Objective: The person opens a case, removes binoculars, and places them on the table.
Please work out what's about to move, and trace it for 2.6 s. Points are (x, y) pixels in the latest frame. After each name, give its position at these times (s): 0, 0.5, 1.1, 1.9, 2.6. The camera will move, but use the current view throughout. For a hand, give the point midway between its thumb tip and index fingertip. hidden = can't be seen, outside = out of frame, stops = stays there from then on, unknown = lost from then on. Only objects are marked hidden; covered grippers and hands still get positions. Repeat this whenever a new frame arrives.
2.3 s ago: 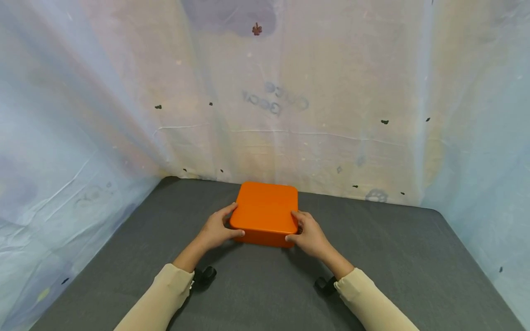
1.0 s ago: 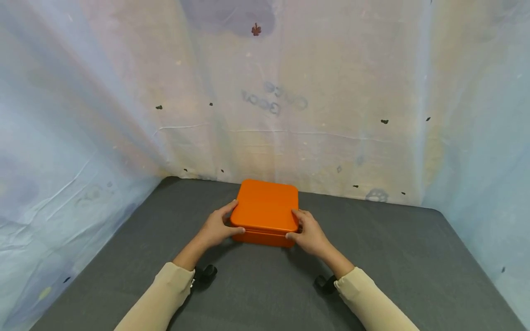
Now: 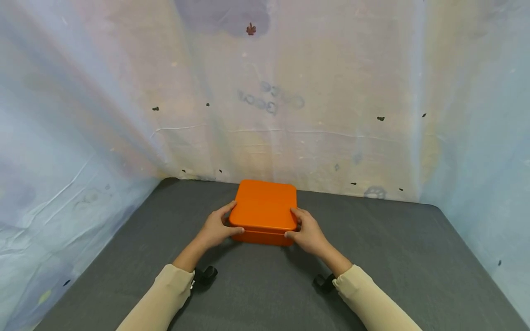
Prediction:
orange square lid: (264, 205) (264, 205) (265, 204) (266, 199) (270, 196)
right hand: (285, 221) (285, 221) (285, 220) (287, 216) (292, 212)

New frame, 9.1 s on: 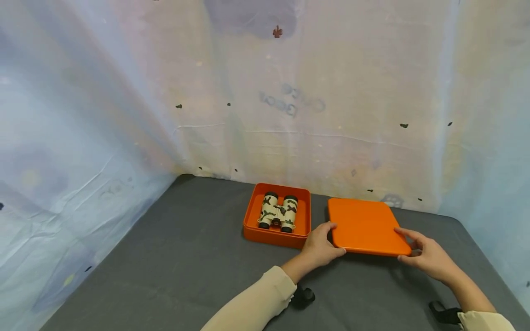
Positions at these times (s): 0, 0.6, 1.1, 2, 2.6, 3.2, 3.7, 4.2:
right hand: (392, 245) (395, 250) (394, 252) (391, 253) (390, 254) (386, 240) (382, 237) (371, 232)

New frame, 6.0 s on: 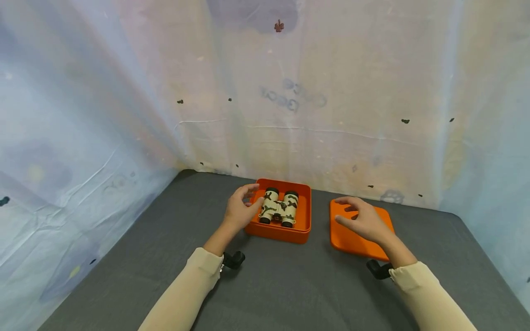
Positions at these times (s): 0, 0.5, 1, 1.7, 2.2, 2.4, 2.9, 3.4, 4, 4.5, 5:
left hand: (258, 192) (250, 193) (248, 197) stops
right hand: (332, 210) (321, 207) (311, 205) (292, 203) (282, 203) (279, 205) (275, 207) stops

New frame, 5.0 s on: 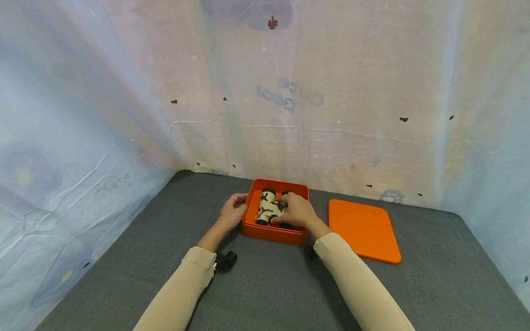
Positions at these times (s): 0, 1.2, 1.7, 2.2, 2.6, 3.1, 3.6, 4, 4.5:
camouflage binoculars: (276, 209) (276, 204) (279, 201) (280, 203) (282, 205) (288, 211) (297, 223) (304, 234) (311, 249)
right hand: (270, 211) (271, 204) (273, 201) (275, 205) (277, 208) (283, 215) (291, 228) (299, 237) (305, 253)

